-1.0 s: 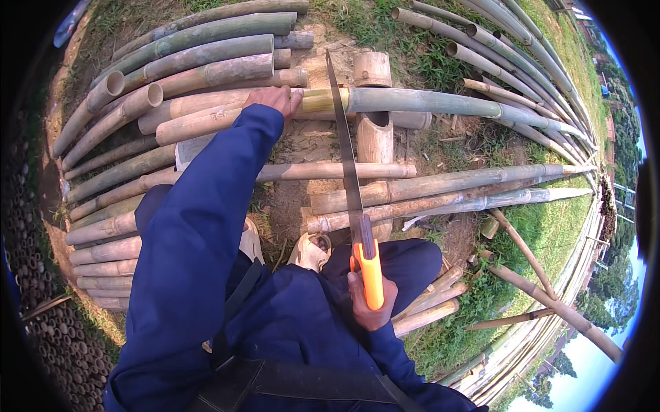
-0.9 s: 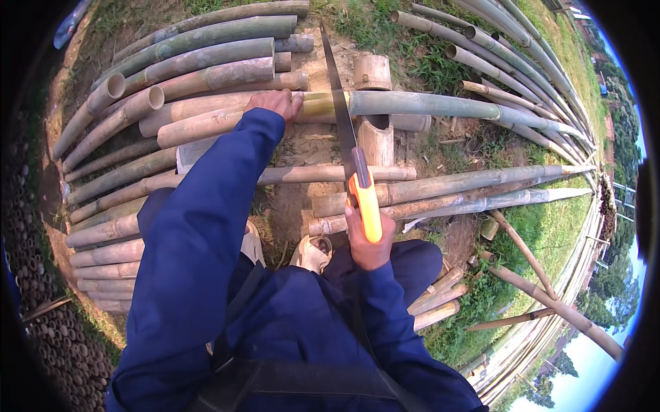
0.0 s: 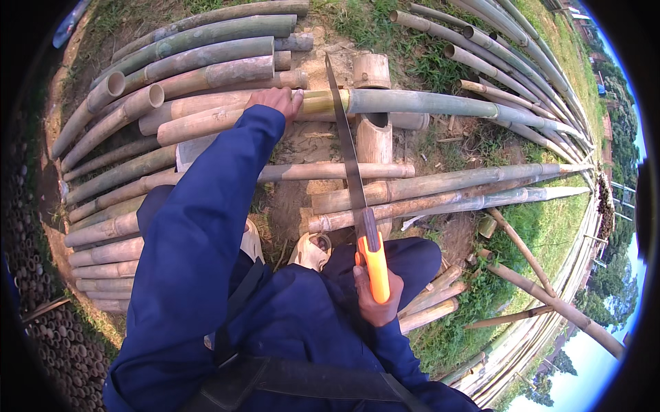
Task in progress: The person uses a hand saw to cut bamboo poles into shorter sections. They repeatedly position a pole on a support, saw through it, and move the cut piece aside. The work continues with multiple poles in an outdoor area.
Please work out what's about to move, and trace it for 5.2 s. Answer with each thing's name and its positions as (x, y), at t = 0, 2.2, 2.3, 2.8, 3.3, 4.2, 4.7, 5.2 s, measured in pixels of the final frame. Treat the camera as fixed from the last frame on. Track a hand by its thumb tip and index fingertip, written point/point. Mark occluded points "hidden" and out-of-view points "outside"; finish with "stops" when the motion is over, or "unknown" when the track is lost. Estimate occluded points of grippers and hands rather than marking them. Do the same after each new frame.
hand saw with orange handle: (356, 191) (360, 210) (353, 173) (354, 152) (351, 146) (352, 138) (353, 140) (352, 151)
short yellowish bamboo section: (222, 117) (218, 122) (223, 117) (226, 115) (228, 113) (226, 115) (224, 116) (238, 113)
right hand: (354, 265)/(357, 256) (360, 280)/(364, 273) (354, 244)/(357, 244) (351, 224)/(354, 224) (347, 217)/(351, 224) (349, 208)/(352, 217) (349, 209)/(355, 218) (357, 220)/(360, 230)

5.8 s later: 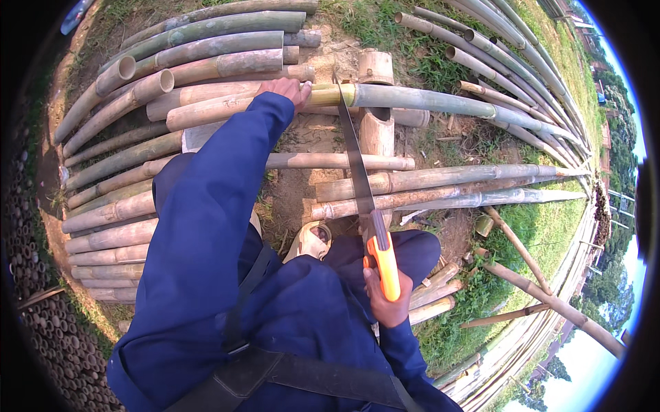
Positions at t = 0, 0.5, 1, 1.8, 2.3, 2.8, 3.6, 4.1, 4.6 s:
hand saw with orange handle: (363, 194) (363, 196) (363, 201) (358, 139) (356, 142) (363, 173) (356, 144) (409, 175) (441, 152)
short yellowish bamboo section: (232, 106) (227, 106) (226, 106) (233, 106) (230, 108) (231, 110) (241, 108) (208, 81) (316, 59)
left hand: (311, 84)/(293, 92) (308, 85)/(292, 92) (308, 84)/(292, 93) (313, 83)/(297, 92) (310, 85)/(297, 92) (308, 85)/(294, 90) (311, 97)/(294, 101) (293, 57)/(273, 60) (361, 58)/(326, 47)
right hand: (364, 262)/(366, 258) (359, 255)/(361, 250) (360, 265)/(363, 256) (356, 202)/(359, 206) (357, 204)/(361, 210) (363, 233)/(366, 235) (360, 204)/(364, 206) (401, 259)/(401, 258) (421, 205)/(427, 201)

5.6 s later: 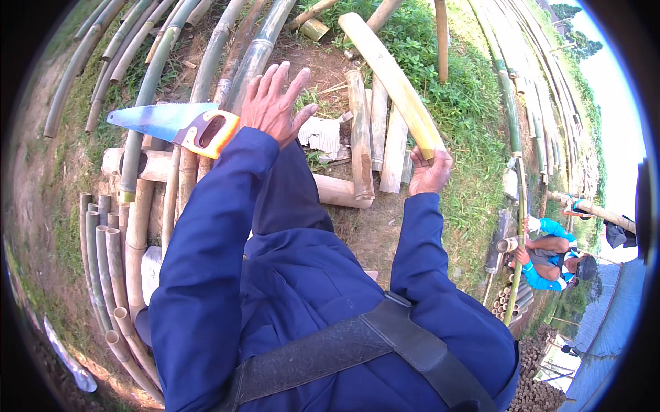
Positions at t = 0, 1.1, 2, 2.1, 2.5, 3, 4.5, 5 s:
hand saw with orange handle: (175, 124) (153, 130) (247, 26) (260, 29) (235, 31) (235, 40) (92, 106) (112, 77)
long gray-green bamboo pole: (152, 77) (152, 77) (168, 43) (169, 46) (179, 29) (143, 128) (137, 179) (137, 179)
short yellowish bamboo section: (394, 82) (398, 104) (398, 104) (398, 104) (398, 104) hidden hidden hidden
left hand: (315, 107)/(310, 70) (128, 192)/(120, 195) (158, 119)/(138, 117) (161, 121)/(145, 119) (163, 130)/(150, 131) (155, 288)/(140, 279) (287, 296)/(283, 293) (296, 301)/(291, 295)
right hand: (440, 147)/(437, 145) (244, 144)/(222, 135) (319, 109)/(326, 106) (331, 114)/(340, 113) (310, 115)/(318, 109) (311, 97)/(316, 88) (129, 99)/(143, 100) (136, 68)/(149, 73)

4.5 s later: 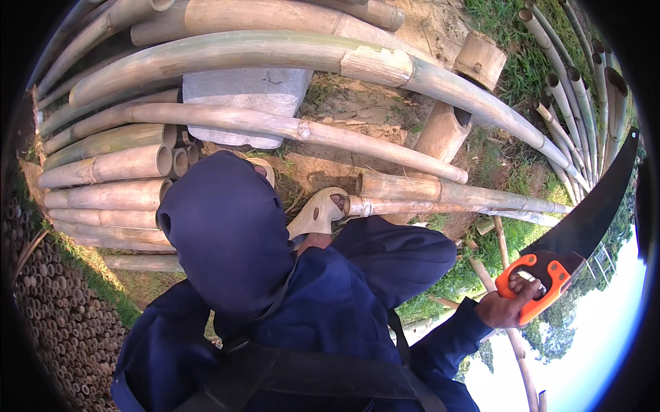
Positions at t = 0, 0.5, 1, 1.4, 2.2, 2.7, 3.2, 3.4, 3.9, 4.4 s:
hand saw with orange handle: (577, 232) (570, 244) (541, 299) (507, 333) (503, 343) (527, 292) (529, 279) (529, 284) (524, 270) (495, 243)
thin tan bamboo stick: (268, 124) (268, 124) (268, 124) (268, 124) (284, 111) (256, 101) (202, 47) (219, 40) (206, 24) (213, 28)
left hand: (264, 254)/(261, 241) (264, 266)/(262, 251) (261, 257)/(261, 240) (252, 246)/(254, 228) (296, 130)/(309, 99) (305, 114)/(318, 99) (216, 69)/(236, 37) (219, 57)/(238, 27) (250, 41)/(252, 9) (243, 37)/(244, 8)
right hand: (537, 281)/(527, 283) (543, 292)/(533, 296) (510, 328)/(502, 327) (478, 345)/(474, 346) (469, 363)/(467, 359) (490, 327)/(478, 327) (489, 316)/(481, 312) (486, 322)/(477, 318) (479, 318)/(468, 317) (454, 300)/(454, 300)

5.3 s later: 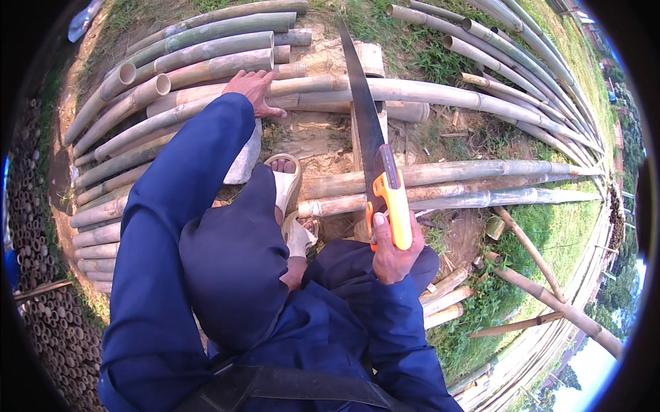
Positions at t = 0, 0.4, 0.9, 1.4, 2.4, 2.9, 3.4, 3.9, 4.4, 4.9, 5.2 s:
hand saw with orange handle: (371, 139) (367, 127) (364, 113) (360, 95) (358, 88) (357, 99) (364, 101) (355, 93) (354, 82) (357, 95) (367, 153)
left hand: (282, 114)/(274, 76) (296, 112)/(281, 77) (289, 112)/(280, 79) (280, 110)/(275, 78) stops
right hand: (377, 213)/(383, 208) (375, 195)/(379, 185) (380, 167)/(380, 180) (363, 154)/(365, 151) (357, 145)/(359, 151) (355, 169)/(358, 170) (363, 149)/(364, 154) (355, 164)/(357, 166) (354, 148)/(358, 150) (358, 165)/(360, 164) (369, 223)/(371, 213)

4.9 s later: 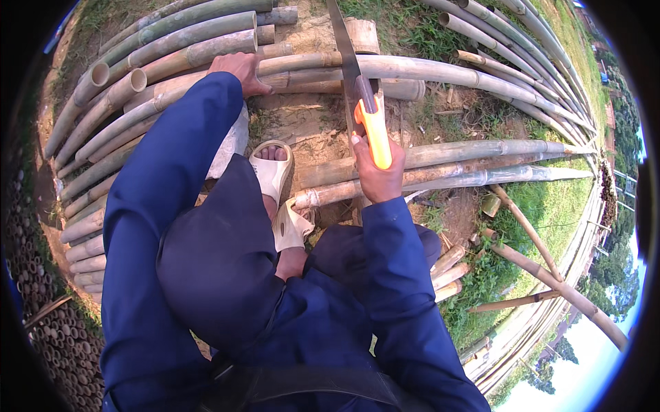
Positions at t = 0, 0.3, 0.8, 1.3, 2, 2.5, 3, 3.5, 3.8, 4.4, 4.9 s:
hand saw with orange handle: (354, 77) (367, 139) (351, 66) (351, 68) (354, 71) (355, 77) (354, 73) (354, 63) (364, 146) (355, 97) (354, 81)
long gray-green bamboo pole: (384, 67) (384, 67) (384, 67) (384, 67) (368, 65) (376, 68) (384, 70) (383, 70) (368, 64) (379, 68) (379, 68)
thin tan bamboo stick: (196, 88) (193, 91) (200, 107) (188, 149) (220, 169) stops
left hand: (265, 90)/(256, 62) (266, 94)/(252, 70) (261, 125)/(252, 77) (241, 150)/(245, 139) (252, 95)/(247, 71) (252, 95)/(248, 70) (252, 93)/(247, 69) (252, 91)/(247, 67) (247, 96)/(242, 71) (251, 94)/(246, 70) (252, 92)/(246, 68)
right hand: (357, 152)/(358, 151) (372, 213)/(373, 202) (355, 122)/(360, 134) (359, 121)/(362, 133) (358, 133)/(359, 136) (356, 146)/(358, 150) (354, 138)/(358, 148) (351, 123)/(355, 134) (368, 213)/(370, 205) (359, 171)/(362, 175) (360, 159)/(364, 165)

